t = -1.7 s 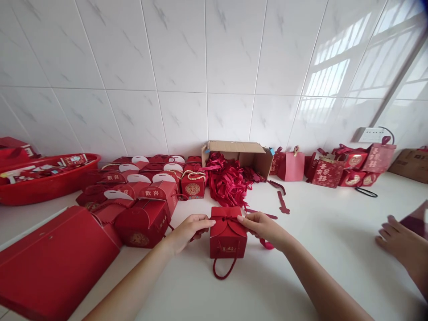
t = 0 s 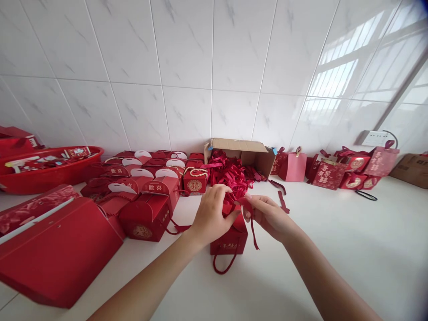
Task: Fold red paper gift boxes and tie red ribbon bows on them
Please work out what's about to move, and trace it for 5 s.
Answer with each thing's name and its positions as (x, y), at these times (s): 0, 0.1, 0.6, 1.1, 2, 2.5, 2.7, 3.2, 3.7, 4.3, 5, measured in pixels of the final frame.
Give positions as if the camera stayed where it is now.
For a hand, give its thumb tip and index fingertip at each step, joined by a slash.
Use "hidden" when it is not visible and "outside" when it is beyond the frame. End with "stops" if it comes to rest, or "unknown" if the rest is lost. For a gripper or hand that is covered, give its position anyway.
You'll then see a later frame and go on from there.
red satin ribbon: (239, 204) (240, 201) (235, 207) (226, 209) (228, 217) (235, 200) (234, 199) (229, 208) (230, 208) (231, 210) (235, 214)
left hand: (238, 208)/(235, 193) (235, 202)/(232, 190) (230, 201)/(227, 188) (220, 205)/(212, 206) (235, 207)/(226, 224) (254, 173)/(252, 177) (242, 182)/(239, 181) (229, 206)/(227, 210) (227, 209)/(226, 210) (226, 209)/(227, 210) (233, 213)/(233, 214)
right hand: (247, 193)/(250, 213) (249, 195)/(253, 214) (232, 209)/(230, 206) (232, 207)/(232, 211) (230, 210)/(229, 213) (227, 209)/(237, 222) (230, 206)/(239, 221) (233, 206)/(243, 210) (232, 210)/(230, 209) (233, 209)/(231, 215) (238, 210)/(232, 215)

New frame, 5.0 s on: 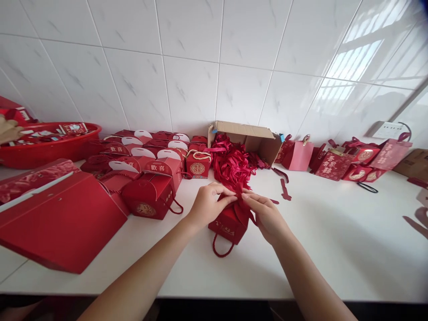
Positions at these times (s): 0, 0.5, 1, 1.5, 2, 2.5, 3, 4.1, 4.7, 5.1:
red gift box with cord handle: (229, 222) (233, 232) (235, 231) (234, 229) (235, 230) (234, 230) (235, 230) (238, 232) stops
red satin ribbon: (239, 198) (239, 213) (236, 208) (236, 210) (238, 209) (238, 208) (240, 207) (243, 208) (244, 209) (244, 212)
left hand: (237, 197)/(236, 198) (236, 207)/(236, 208) (230, 205)/(234, 207) (227, 198)/(227, 200) (238, 205)/(228, 210) (235, 203)/(223, 206) (240, 206)/(228, 207) (243, 209)/(225, 210) (243, 204)/(222, 207) (244, 211)/(224, 211)
right hand: (243, 194)/(236, 199) (251, 218)/(248, 216) (246, 205)/(237, 207) (243, 211)/(230, 216) (243, 213)/(232, 219) (245, 210)/(230, 219) (248, 205)/(242, 208) (252, 203)/(262, 203) (255, 204)/(265, 204) (256, 206)/(271, 207)

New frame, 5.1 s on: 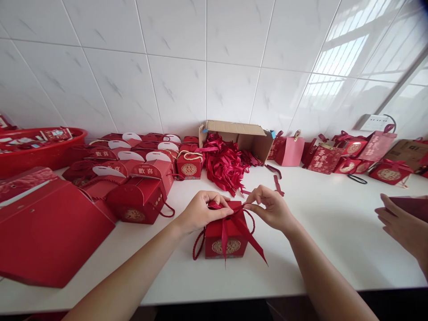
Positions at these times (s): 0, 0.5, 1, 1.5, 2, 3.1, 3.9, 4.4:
red gift box with cord handle: (226, 235) (231, 233) (230, 236) (228, 236) (228, 236) (227, 234) (294, 192) (330, 169)
red satin ribbon: (233, 212) (232, 210) (230, 211) (228, 214) (227, 213) (233, 209) (296, 178) (333, 160)
left hand: (233, 211)/(213, 213) (226, 205)/(214, 214) (228, 208)/(214, 214) (228, 201)/(217, 211) (227, 202)/(217, 211) (235, 212)/(212, 212) (222, 194)/(230, 198) (220, 191)/(224, 183)
right hand: (245, 205)/(260, 206) (247, 204)/(251, 202) (233, 210)/(229, 207) (230, 213)/(231, 217) (230, 212)/(232, 216) (243, 198)/(254, 196) unknown

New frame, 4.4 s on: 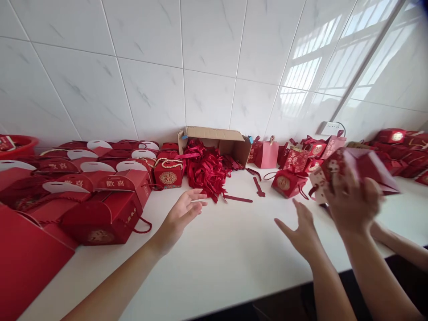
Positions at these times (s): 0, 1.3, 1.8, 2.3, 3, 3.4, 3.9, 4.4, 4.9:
plain red paper gift bag: (25, 263) (25, 263) hidden hidden (208, 198) (209, 198) (210, 203) stops
left hand: (199, 201)/(203, 192) (189, 218)/(189, 207) unknown
right hand: (306, 192)/(303, 176) (219, 201)/(219, 196) (238, 184)/(236, 186) (224, 189)/(216, 191) (221, 189)/(219, 185) (226, 185)/(229, 170) (226, 186)/(224, 185) (250, 167)/(242, 167) (251, 176)/(251, 171)

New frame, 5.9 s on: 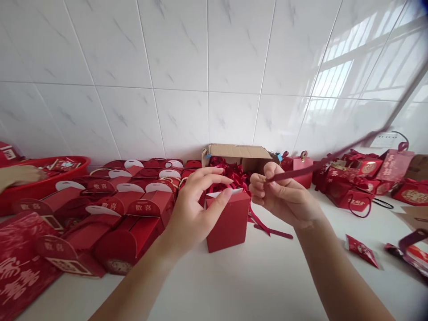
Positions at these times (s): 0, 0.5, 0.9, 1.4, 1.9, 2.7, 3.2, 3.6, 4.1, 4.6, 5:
plain red paper gift bag: (229, 221) (229, 221) (229, 221) (229, 221) (227, 224) (237, 214) (238, 217) (237, 213) (241, 211) (237, 218) (234, 222)
dark red handle strap: (321, 163) (310, 281) (274, 282) (273, 275) (277, 275) (249, 217) (249, 248) (249, 261) (291, 261) (212, 177) (224, 188)
left hand: (231, 192)/(234, 185) (244, 214)/(256, 212) (238, 212)/(244, 219) (238, 201)/(244, 206) (229, 201)/(221, 190) (231, 182)/(211, 160) (231, 186)/(227, 188) (231, 190)/(233, 189) (234, 199)/(237, 195) (227, 191)/(226, 178) (217, 190)/(232, 180)
right hand: (268, 183)/(271, 180) (259, 216)/(256, 227) (252, 223)/(246, 232) (256, 210)/(250, 219) (262, 213)/(262, 221) (253, 183)/(254, 185) (251, 190)/(252, 194) (247, 195)/(248, 194) (252, 194)/(264, 185) (236, 210)/(251, 210) (239, 231)/(257, 233)

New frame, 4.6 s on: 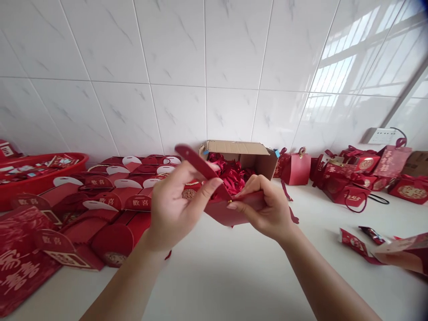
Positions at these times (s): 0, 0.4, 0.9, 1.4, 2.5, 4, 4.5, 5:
plain red paper gift bag: (231, 211) (227, 215) (223, 229) (221, 235) (241, 204) (234, 211) (228, 230) (242, 227)
dark red handle strap: (204, 169) (215, 180) (223, 215) (222, 223) (242, 257) (252, 246) (233, 179) (257, 182)
left hand: (219, 183)/(218, 170) (210, 183)/(225, 173) (226, 201)/(236, 199) (227, 211)/(238, 211) (235, 238)/(247, 235) (230, 231)/(239, 217) (229, 192)/(225, 174) (236, 202)/(226, 168)
right hand: (229, 203)/(244, 202) (231, 222)/(247, 224) (236, 239)/(261, 236) (240, 249)/(264, 247) (255, 229)/(271, 235) (251, 228)/(250, 229) (232, 199)/(240, 201) (252, 192)/(256, 194)

